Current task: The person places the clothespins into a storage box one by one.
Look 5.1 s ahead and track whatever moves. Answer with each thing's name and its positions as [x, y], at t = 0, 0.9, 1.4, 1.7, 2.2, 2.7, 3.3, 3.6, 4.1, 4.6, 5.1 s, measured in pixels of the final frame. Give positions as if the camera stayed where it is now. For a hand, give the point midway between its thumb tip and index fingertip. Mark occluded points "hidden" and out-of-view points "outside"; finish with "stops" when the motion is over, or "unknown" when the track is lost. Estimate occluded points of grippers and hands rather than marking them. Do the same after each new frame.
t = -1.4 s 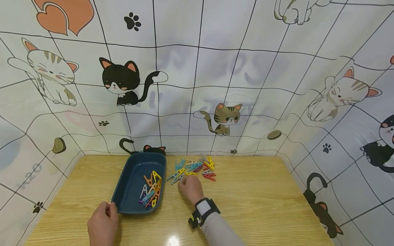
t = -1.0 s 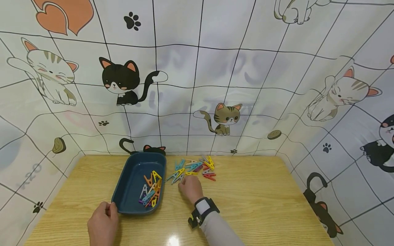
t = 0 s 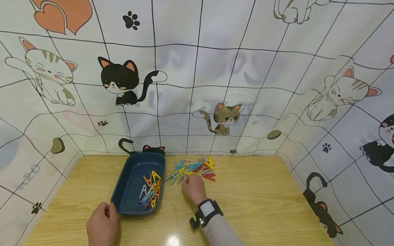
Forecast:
pale gray clothespin: [182, 178] [174, 174] [165, 174] [159, 177] [155, 182] [153, 191] stops
right hand: [187, 186] [178, 182] [171, 183] [166, 186] [162, 189] [161, 190] [168, 186] [175, 183] [185, 178] [191, 178] [196, 178]

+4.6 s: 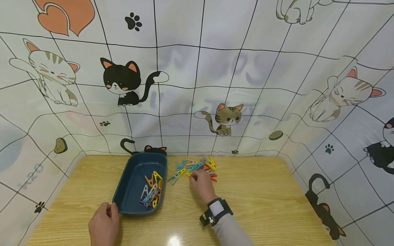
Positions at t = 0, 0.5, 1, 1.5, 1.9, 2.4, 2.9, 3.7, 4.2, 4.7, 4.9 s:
yellow clothespin: [190, 174] [190, 174] [193, 176] [192, 176] [189, 175] [174, 171] [159, 178] [153, 183] [155, 186] [159, 180] [159, 180]
right hand: [193, 178] [198, 178] [200, 181] [199, 182] [196, 181] [181, 177] [167, 183] [161, 185] [162, 186] [176, 181] [185, 178]

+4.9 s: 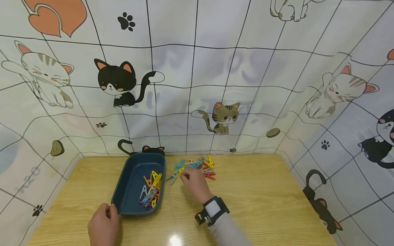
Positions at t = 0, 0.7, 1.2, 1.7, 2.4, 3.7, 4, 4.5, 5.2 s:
red clothespin: [209, 176] [209, 176] [209, 176] [208, 175] [207, 176] [174, 175] [165, 179] [154, 187] [146, 199]
right hand: [183, 177] [204, 174] [211, 175] [214, 178] [214, 180] [181, 179] [173, 182] [163, 190] [155, 198]

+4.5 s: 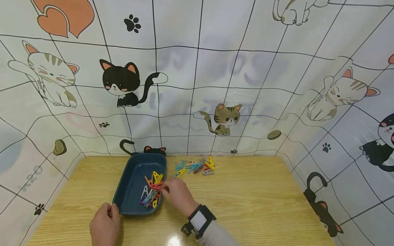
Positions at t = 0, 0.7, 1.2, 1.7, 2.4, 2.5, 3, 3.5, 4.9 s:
red clothespin: [156, 187] [147, 199] [151, 204] stops
right hand: [164, 191] [156, 198] [158, 196] [167, 187] [175, 182] [175, 182] [176, 186] [177, 186] [183, 187]

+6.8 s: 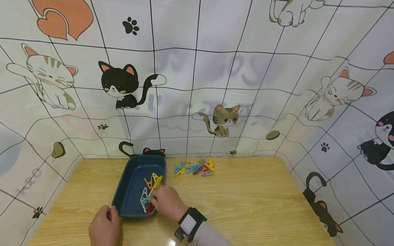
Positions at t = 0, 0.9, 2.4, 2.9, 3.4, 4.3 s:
pale blue clothespin: [146, 201] [130, 207] stops
right hand: [154, 200] [162, 190] [182, 178] [183, 179] stops

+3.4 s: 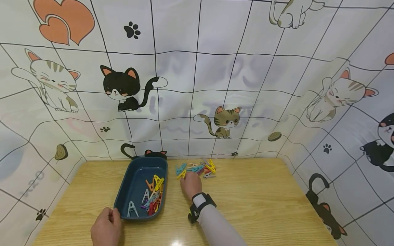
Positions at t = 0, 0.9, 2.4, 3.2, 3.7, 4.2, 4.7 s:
yellow clothespin: [182, 175] [182, 177] [145, 199] [139, 211] stops
right hand: [186, 181] [187, 183] [155, 202] [156, 201] [167, 195] [179, 182] [185, 174]

